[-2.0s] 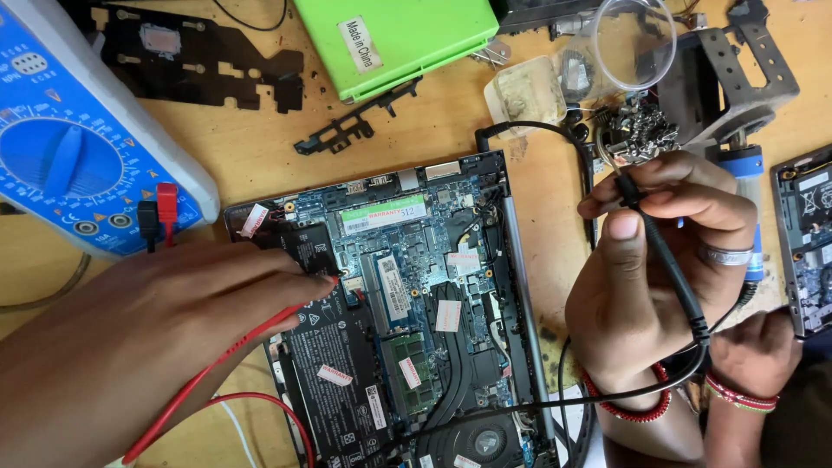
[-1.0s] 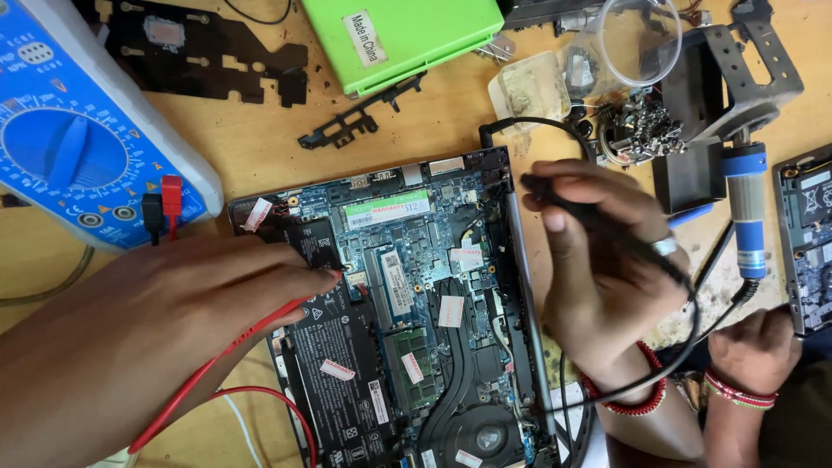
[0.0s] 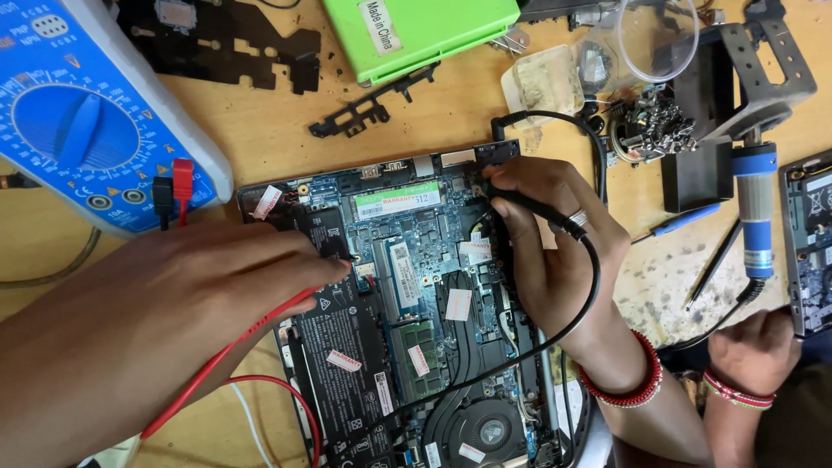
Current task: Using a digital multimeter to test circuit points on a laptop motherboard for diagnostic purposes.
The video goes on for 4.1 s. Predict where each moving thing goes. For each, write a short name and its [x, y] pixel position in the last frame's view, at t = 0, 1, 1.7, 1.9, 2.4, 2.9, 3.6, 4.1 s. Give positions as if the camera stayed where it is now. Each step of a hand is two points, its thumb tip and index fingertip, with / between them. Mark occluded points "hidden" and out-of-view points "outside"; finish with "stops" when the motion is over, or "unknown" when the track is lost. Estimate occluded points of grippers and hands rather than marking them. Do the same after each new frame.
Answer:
black multimeter probe: [529, 204] [503, 216] [505, 222] [506, 224] [511, 224] [554, 208] [689, 281] [711, 288]
left hand: [256, 313]/[350, 273] [255, 302]/[337, 279] [260, 313]/[336, 283] [259, 309]/[340, 277] [263, 308]/[340, 284] [264, 318]/[348, 281] outside/[354, 270] [307, 387]/[347, 271]
right hand: [502, 199]/[500, 183] [487, 201]/[476, 188] [486, 204]/[476, 192] [486, 205]/[476, 188] [491, 209]/[479, 194] [524, 195]/[536, 185] [686, 265]/[686, 257] [698, 274]/[711, 277]

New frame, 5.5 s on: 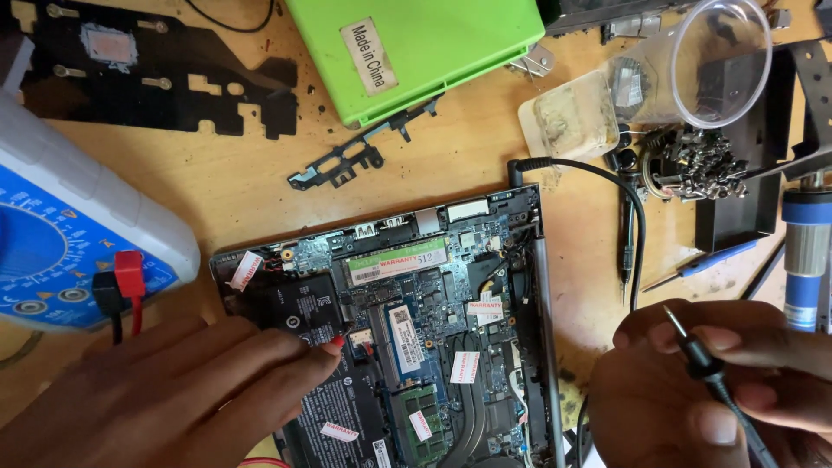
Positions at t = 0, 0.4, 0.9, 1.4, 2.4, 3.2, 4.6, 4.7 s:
red multimeter probe: [331, 346] [329, 350] [303, 389] [305, 383] [305, 391] [295, 404] [268, 311] [270, 310]
black multimeter probe: [727, 398] [732, 395] [723, 406] [578, 336] [567, 327] [558, 341] hidden hidden
left hand: outside/[336, 347] outside/[333, 354] outside/[339, 365] outside/[342, 369] outside/[346, 376] [221, 432]/[331, 395] [269, 401]/[307, 345] [268, 400]/[300, 349]
right hand: [734, 393]/[702, 370] [720, 372]/[661, 317] [683, 400]/[715, 362] [547, 311]/[548, 301] [537, 302]/[541, 292] [526, 312]/[524, 293] [532, 224]/[532, 205] [531, 220]/[514, 202]

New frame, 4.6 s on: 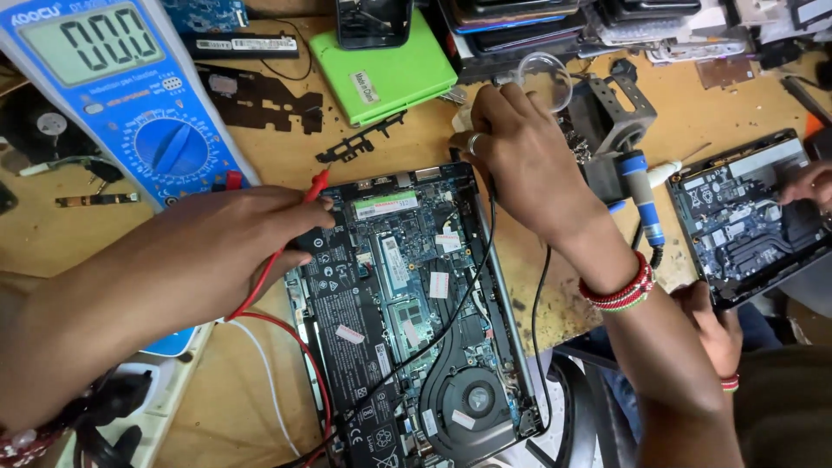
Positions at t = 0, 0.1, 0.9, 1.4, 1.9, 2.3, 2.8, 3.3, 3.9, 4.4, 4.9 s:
red multimeter probe: [312, 196] [313, 195] [315, 200] [314, 200] [309, 173] [302, 173] [301, 175] [307, 181] [306, 213] [313, 214] [313, 216]
laptop with exposed motherboard and stickers: [406, 309] [406, 309] [406, 309] [406, 309] [406, 309] [407, 303] [399, 308] [406, 337] [402, 354] stops
left hand: [309, 259]/[331, 228] [308, 257]/[328, 230] [310, 262]/[317, 244] [310, 265]/[319, 242] [312, 251]/[334, 208] [316, 257]/[333, 186] [319, 250]/[332, 192] [315, 275]/[344, 217] [304, 322]/[346, 251] [312, 326]/[353, 251] [310, 330]/[350, 256]
right hand: [458, 152]/[456, 141] [458, 153]/[447, 143] [446, 160]/[456, 159] [504, 132]/[462, 134] [727, 300]/[721, 280] [723, 304]/[708, 279] [727, 305]/[712, 278] [730, 305]/[723, 288] [723, 301]/[711, 277] [719, 304]/[706, 278] [727, 312]/[713, 279]

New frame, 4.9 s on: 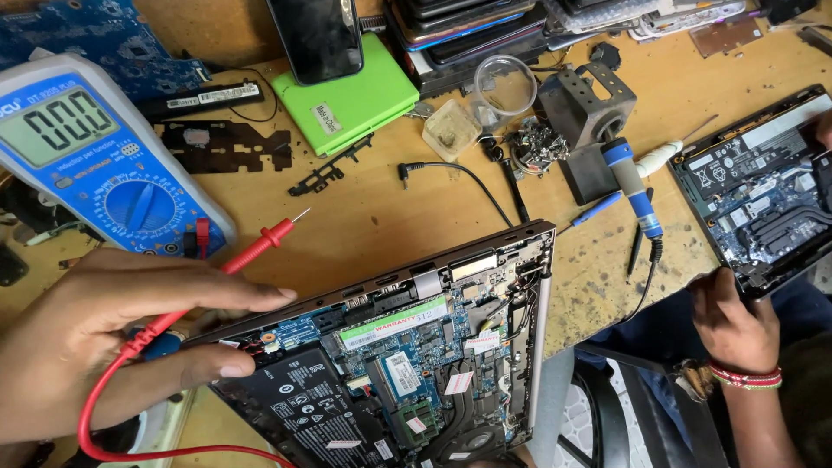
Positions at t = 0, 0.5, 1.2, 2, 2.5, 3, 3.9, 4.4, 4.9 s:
red multimeter probe: [242, 259] [245, 258] [250, 270] [254, 269] [254, 270] [256, 269] [252, 267] [266, 278] [264, 272]
laptop with exposed motherboard and stickers: [403, 377] [401, 373] [401, 381] [401, 382] [402, 384] [402, 386] [396, 384] [389, 371] [385, 365]
left hand: [251, 369]/[281, 294] [253, 374]/[288, 296] [246, 417]/[286, 305] [227, 441]/[282, 313] [207, 451]/[281, 315] [212, 451]/[279, 310] [230, 438]/[282, 308] [297, 403]/[301, 306] [300, 368]/[300, 309]

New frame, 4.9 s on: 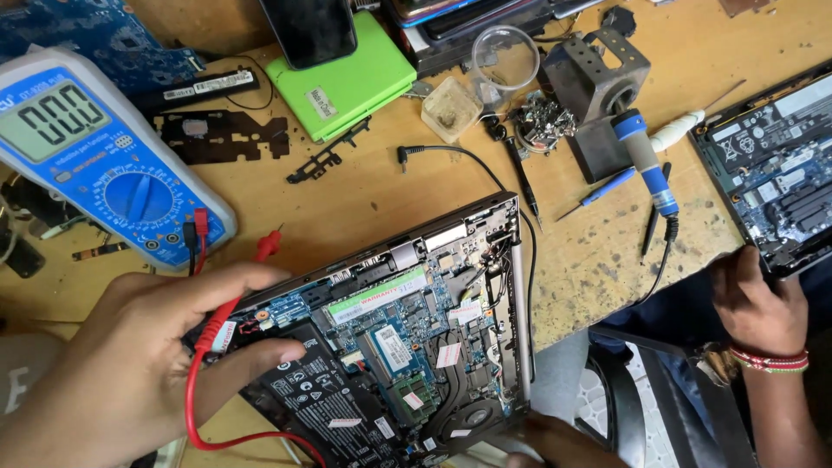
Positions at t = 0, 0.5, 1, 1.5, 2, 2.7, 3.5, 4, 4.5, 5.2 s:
black multimeter probe: hidden [630, 416] [498, 329] [495, 319] [492, 318] [494, 322] [490, 319] [490, 349] [491, 349] [492, 320]
right hand: [777, 285]/[755, 255] [571, 408]/[605, 388] [484, 350]/[489, 316] [481, 333]/[488, 307] [471, 322]/[485, 304] [474, 325]/[491, 313] [472, 323]/[486, 313] [474, 359]/[488, 362] [473, 358]/[489, 358] [482, 341]/[503, 335]

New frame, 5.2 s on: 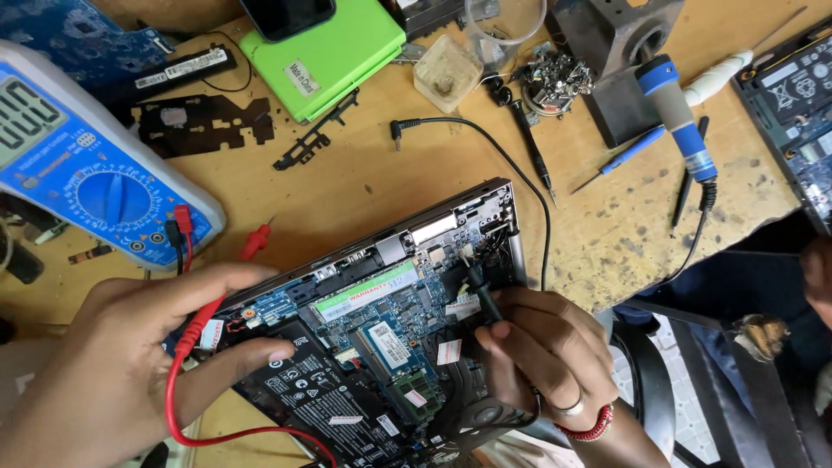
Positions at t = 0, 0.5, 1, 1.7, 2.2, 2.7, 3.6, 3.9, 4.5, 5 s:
black multimeter probe: [493, 312] [485, 300] [480, 297] [484, 298] [484, 296] [487, 291] [497, 294] [492, 291] [489, 291] [485, 304]
right hand: [482, 335]/[504, 329] [480, 331]/[492, 323] [477, 327]/[488, 321] [478, 333]/[487, 322] [478, 327]/[490, 318] [485, 321]/[497, 308] [500, 319]/[511, 310] [498, 318]/[504, 308] [488, 320]/[500, 306] [491, 332]/[498, 327]

